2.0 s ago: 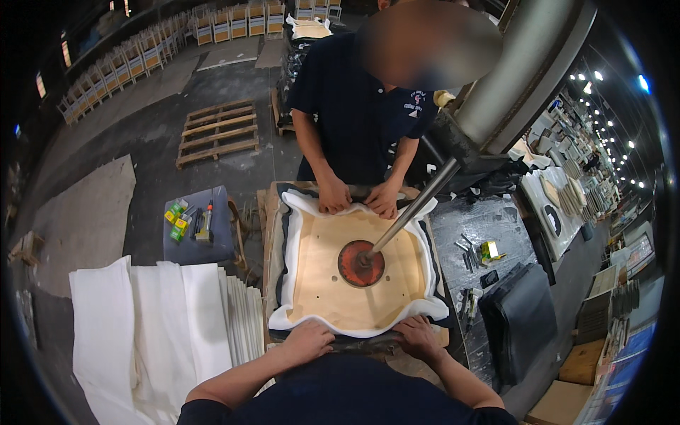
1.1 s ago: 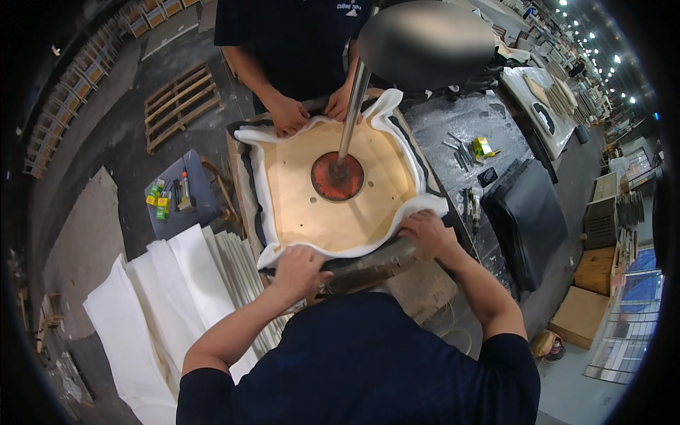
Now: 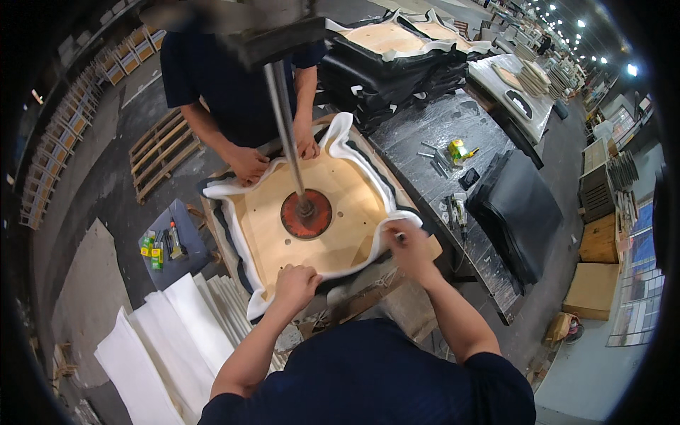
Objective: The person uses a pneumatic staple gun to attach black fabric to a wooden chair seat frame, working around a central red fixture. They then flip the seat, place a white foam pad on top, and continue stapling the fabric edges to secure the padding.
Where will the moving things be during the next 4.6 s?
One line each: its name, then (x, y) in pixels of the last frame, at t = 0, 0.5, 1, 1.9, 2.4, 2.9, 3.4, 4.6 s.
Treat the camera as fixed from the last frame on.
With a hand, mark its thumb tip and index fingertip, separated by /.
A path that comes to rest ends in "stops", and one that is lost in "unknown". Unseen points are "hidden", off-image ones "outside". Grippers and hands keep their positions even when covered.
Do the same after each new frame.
left hand: (323, 278)/(314, 279) (406, 257)/(417, 272) (395, 245)/(410, 247) (400, 233)/(413, 246) (355, 299)/(347, 293) (346, 273)/(340, 271) (343, 268)/(335, 272) (351, 262)/(339, 241)
right hand: (389, 234)/(392, 227) (411, 245)/(415, 256) (403, 251)/(414, 255) (418, 248)/(401, 240) (413, 252)/(411, 247) (355, 262)/(358, 261) (351, 263)/(356, 261) (382, 295)/(362, 257)

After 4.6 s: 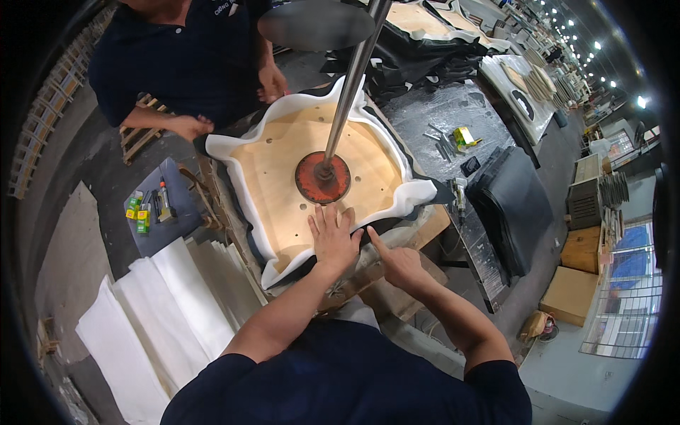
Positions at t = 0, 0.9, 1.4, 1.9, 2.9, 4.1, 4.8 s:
left hand: (360, 231)/(349, 208) (359, 233)/(349, 211) (257, 265)/(262, 259) (272, 281)/(277, 286) (286, 275)/(286, 296) (372, 293)/(376, 268) (378, 247)/(372, 241)
right hand: (388, 267)/(372, 227) (384, 263)/(369, 229) (385, 254)/(369, 222) (320, 294)/(319, 303) (284, 281)/(290, 302) (403, 247)/(402, 232) (454, 172)/(452, 169)

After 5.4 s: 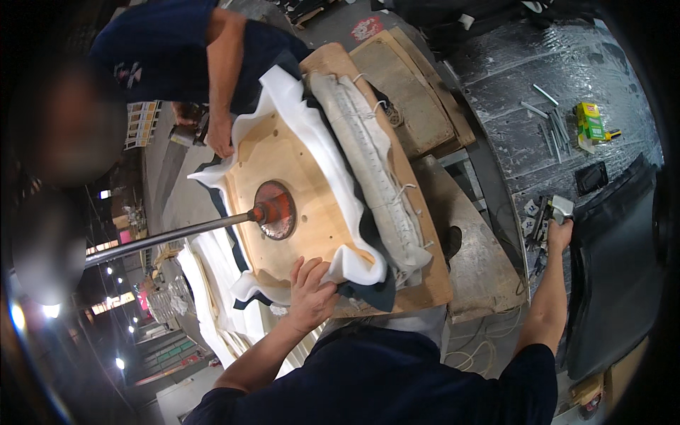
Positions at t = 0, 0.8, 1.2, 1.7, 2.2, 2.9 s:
pneumatic staple gun: (554, 216) (420, 341) (362, 319) (338, 296) (347, 287) (340, 288)
left hand: (332, 298)/(334, 287) (348, 286)/(346, 271) (349, 275)/(344, 263) (353, 267)/(352, 258) (343, 270)/(339, 260) (342, 263)/(345, 261)
right hand: (551, 218)/(565, 215) (410, 338)/(435, 327) (355, 320)/(363, 308) (337, 293)/(345, 287) (344, 283)/(355, 281) (337, 286)/(348, 277)

